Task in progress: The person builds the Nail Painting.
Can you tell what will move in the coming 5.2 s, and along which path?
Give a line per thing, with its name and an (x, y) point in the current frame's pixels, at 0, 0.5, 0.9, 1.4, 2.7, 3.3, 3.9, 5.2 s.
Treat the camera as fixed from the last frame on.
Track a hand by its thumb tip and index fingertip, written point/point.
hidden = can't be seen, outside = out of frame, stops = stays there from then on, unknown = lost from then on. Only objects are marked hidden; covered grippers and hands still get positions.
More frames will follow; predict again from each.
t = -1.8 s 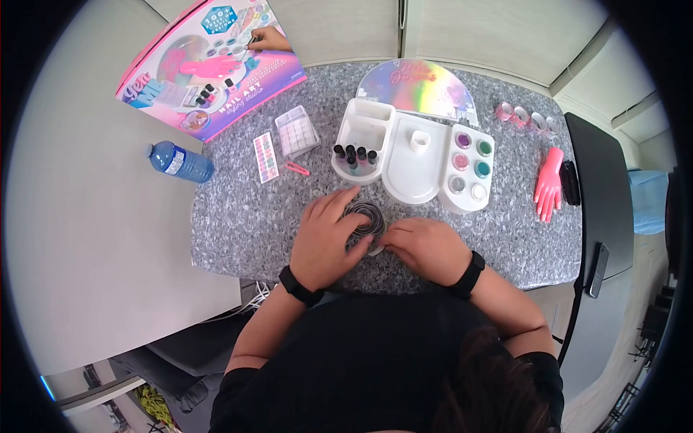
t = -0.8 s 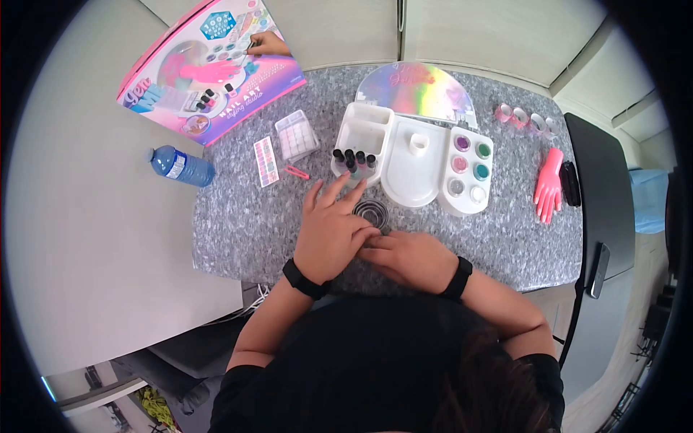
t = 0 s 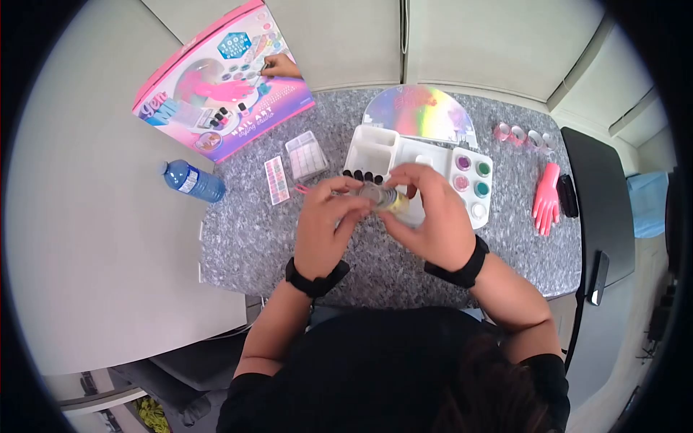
yellow sticker strip roll: (384, 199) (356, 155) stops
pink and clear sticker strip roll: (523, 137) (523, 137) (523, 137) (519, 131) (403, 256) (391, 261) (388, 255) (401, 256)
left hand: (363, 212)/(367, 200) (334, 174)/(330, 158) (318, 195)/(318, 181) (335, 218)/(336, 203) (396, 276)/(401, 245) (379, 279)/(371, 265) (376, 276)/(374, 253) (381, 272)/(387, 239)
right hand: (385, 214)/(392, 173) (358, 162)/(355, 128) (503, 123)/(502, 113) (512, 131)/(509, 131) (422, 259)/(411, 252) (408, 277)/(397, 272) (428, 264)/(407, 251) (450, 268)/(441, 261)

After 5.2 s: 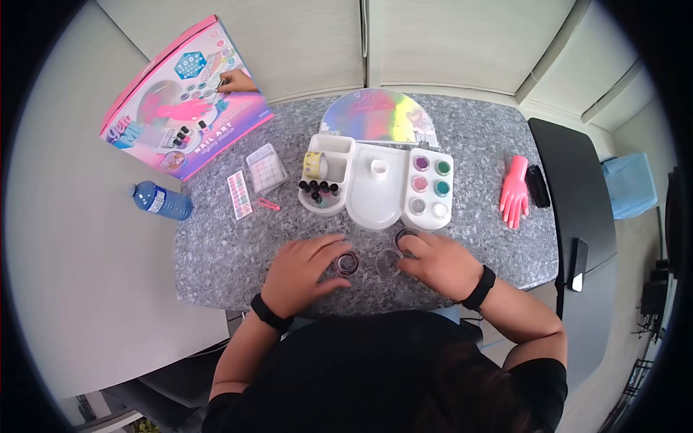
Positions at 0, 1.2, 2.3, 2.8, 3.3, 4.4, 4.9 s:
pink and clear sticker strip roll: (357, 263) (342, 260) (347, 260) (338, 261) (339, 260) (348, 243) (338, 165)
left hand: (344, 279)/(347, 246) (334, 278)/(335, 249) (328, 275)/(324, 264) (330, 270)/(330, 244) (330, 246)/(328, 239) (329, 239)/(333, 229) (321, 231)/(321, 211)
right hand: (414, 270)/(404, 264) (388, 273)/(382, 258) (378, 272)/(367, 270) (364, 275)/(348, 257) (354, 259)/(350, 242) (350, 254)/(348, 224) (337, 173)/(326, 136)

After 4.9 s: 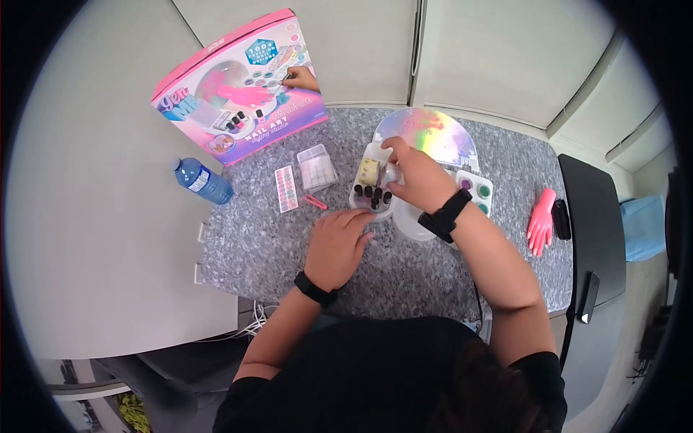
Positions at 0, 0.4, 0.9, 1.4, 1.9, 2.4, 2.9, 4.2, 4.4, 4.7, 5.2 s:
pink and clear sticker strip roll: (391, 175) (387, 200) (393, 209) stops
clear plastic nail case: (316, 167) (316, 167) (320, 166) (332, 172) (349, 165) (395, 161) (385, 160) stops
clear plastic nail case: hidden hidden hidden hidden hidden (317, 208) (319, 210) (383, 178) stops
nail sticker sheet: (286, 188) (286, 188) (286, 188) (286, 188) (286, 188) (286, 188) (286, 188) (284, 184) (287, 185) (297, 187) (300, 192)
left hand: (368, 234)/(371, 216) (374, 262)/(378, 248) (324, 183)/(310, 143) (340, 193)/(319, 146) (362, 178)/(332, 138) (325, 218)/(299, 186) (324, 223)/(296, 181) (282, 204)/(263, 180) (292, 209)/(271, 176) (290, 206)/(271, 168) (273, 226)/(259, 168)
right hand: (389, 183)/(385, 146) (389, 208)/(385, 174) (398, 219)/(393, 190) (402, 217)/(397, 194) (371, 191)/(374, 165) (406, 158)/(410, 137) (400, 161)/(395, 137) (396, 183)/(395, 177) (396, 181)/(394, 168) (398, 179)/(398, 163) (396, 186)/(394, 167)

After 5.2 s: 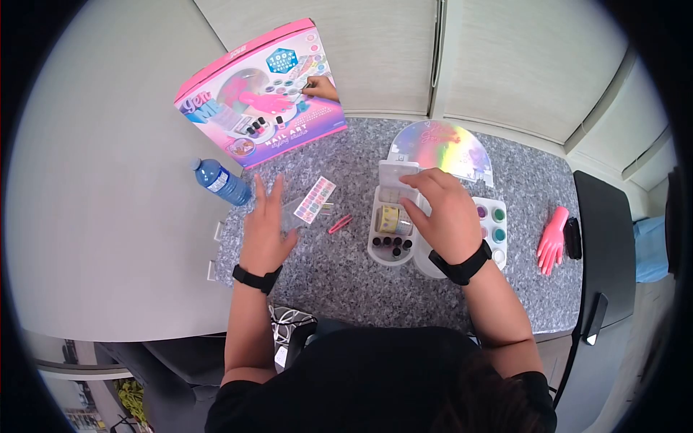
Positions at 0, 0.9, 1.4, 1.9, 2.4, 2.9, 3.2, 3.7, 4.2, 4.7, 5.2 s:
nail sticker sheet: (315, 199) (348, 193) (351, 192) (353, 187) (365, 202) (391, 195) (389, 196) (395, 198) stops
pink tweezers: (340, 224) (340, 224) (340, 224) (340, 224) (340, 224) (340, 224) (340, 224) (340, 224) (334, 232) (323, 239) (376, 241)
small clear tweezer cap: (326, 209) (326, 209) (326, 209) (326, 209) (326, 209) (326, 209) (326, 209) (339, 207) (322, 200) (312, 225) (350, 239)
left hand: (287, 230)/(276, 174) (343, 205)/(324, 167) (353, 209)/(333, 167) (351, 208)/(338, 169) (356, 209)/(345, 168) (326, 200)/(320, 186) (312, 205)/(309, 200) (339, 207)/(332, 195) (332, 200)/(327, 192) (314, 226)/(312, 215) (346, 238)/(346, 231)
right hand: (407, 199)/(407, 180) (421, 187)/(418, 178) (414, 191)/(413, 186) (409, 195)/(408, 189) (393, 200)/(391, 176) (402, 193)/(405, 188) (401, 196)/(404, 193) (395, 206)/(399, 196) (344, 252)/(344, 245) (341, 250)/(341, 248) (392, 246)/(390, 231)

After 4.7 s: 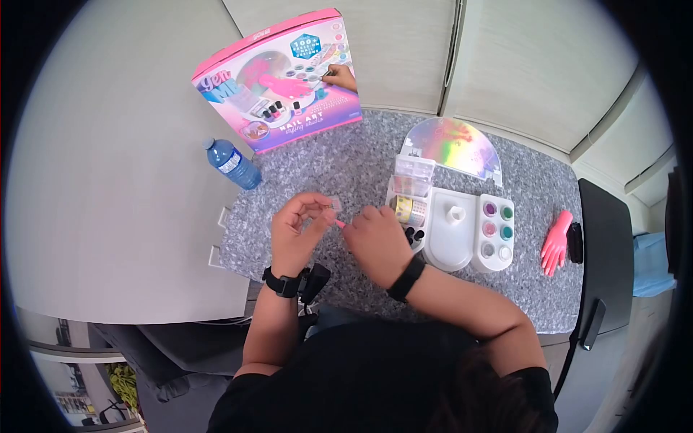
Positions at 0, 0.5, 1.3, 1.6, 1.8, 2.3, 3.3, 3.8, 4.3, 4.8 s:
pink tweezers: (339, 223) (398, 226) (409, 234) (413, 233) (413, 233) (414, 234) (437, 190) (432, 190) (440, 188) (440, 188)
small clear tweezer cap: (335, 205) (371, 223) (385, 233) (391, 235) (392, 234) (394, 236) hidden hidden hidden hidden
pink practice hand: (556, 242) (556, 242) (556, 242) (556, 242) (556, 242) (556, 242) (556, 242) (556, 242) (568, 217) (551, 214)
left hand: (329, 210)/(327, 199) (361, 224)/(362, 216) (385, 239)/(382, 224) (392, 243)/(381, 229) (393, 245)/(383, 226) (396, 245)/(386, 225) (395, 233)/(378, 190) (385, 242)/(380, 200) (383, 240)/(383, 204) (382, 247)/(383, 210)
right hand: (352, 238)/(352, 236) (410, 233)/(410, 216) (415, 238)/(415, 225) (422, 235)/(420, 222) (422, 234)/(420, 222) (422, 235)/(421, 223) (436, 189)/(439, 188) (433, 191)/(439, 186) (534, 206)/(561, 193) (542, 232)/(555, 213)

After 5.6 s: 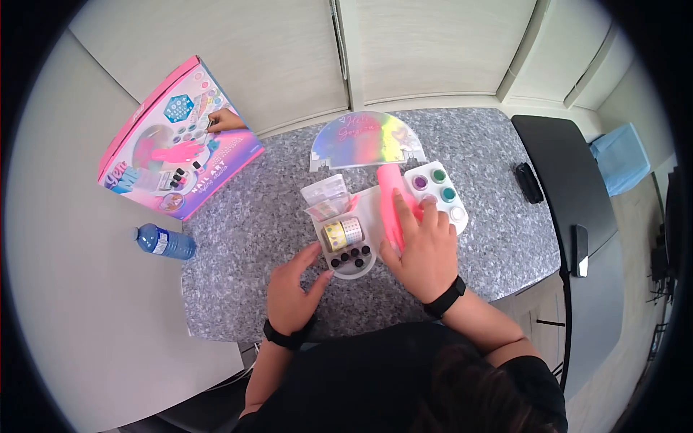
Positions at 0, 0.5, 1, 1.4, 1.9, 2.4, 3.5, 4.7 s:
holographic semicircular backdrop: (366, 140) (366, 140) (366, 140) (367, 138) (372, 141) (377, 153) stops
white nail studio tray: (378, 218) (378, 218) (378, 218) (378, 218) (378, 218) (378, 218) (386, 216) (368, 175)
left hand: (330, 273)/(318, 242) (327, 267)/(317, 238) (292, 217)/(281, 194) (296, 158)/(308, 151) (302, 166)/(303, 156) (310, 183)/(312, 168) (287, 226)/(296, 217) (271, 198)/(284, 192)
right hand: (387, 237)/(401, 188) (378, 241)/(391, 193) (431, 174)/(443, 142) (459, 124)/(433, 134) (430, 151)/(424, 146) (436, 159)/(434, 158) (463, 188)/(451, 190) (448, 174)/(440, 174)

